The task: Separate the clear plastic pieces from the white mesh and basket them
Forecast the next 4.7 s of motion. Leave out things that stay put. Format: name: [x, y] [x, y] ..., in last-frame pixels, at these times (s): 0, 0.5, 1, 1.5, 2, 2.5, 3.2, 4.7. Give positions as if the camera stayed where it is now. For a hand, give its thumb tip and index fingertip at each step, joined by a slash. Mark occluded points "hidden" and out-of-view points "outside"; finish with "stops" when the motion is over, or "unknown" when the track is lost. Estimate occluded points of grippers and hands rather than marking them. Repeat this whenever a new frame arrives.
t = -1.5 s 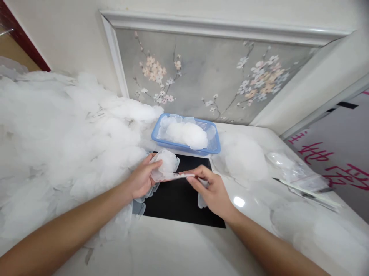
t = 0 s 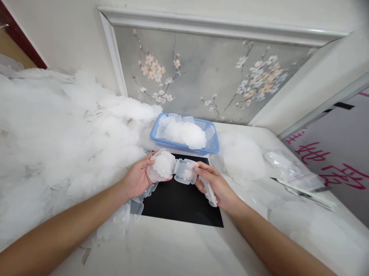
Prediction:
bunch of clear plastic lids: [210, 193] [193, 189] [194, 191] [205, 190] [208, 192] [197, 202] [202, 196] [204, 197]
clear plastic lid: hidden hidden hidden hidden hidden [170, 184] [179, 179] hidden
left hand: [158, 161]/[163, 150] [165, 170]/[168, 154] [162, 161]/[166, 154] [152, 177]/[161, 148] [153, 153]/[160, 146] [167, 169]/[164, 147] [160, 159]/[163, 148] [161, 158]/[164, 152]
right hand: [193, 166]/[195, 172] [181, 183]/[180, 169] [189, 178]/[186, 182] [192, 168]/[190, 164] [194, 170]/[190, 163] [178, 179]/[176, 178] [188, 170]/[187, 179] [187, 173]/[194, 180]

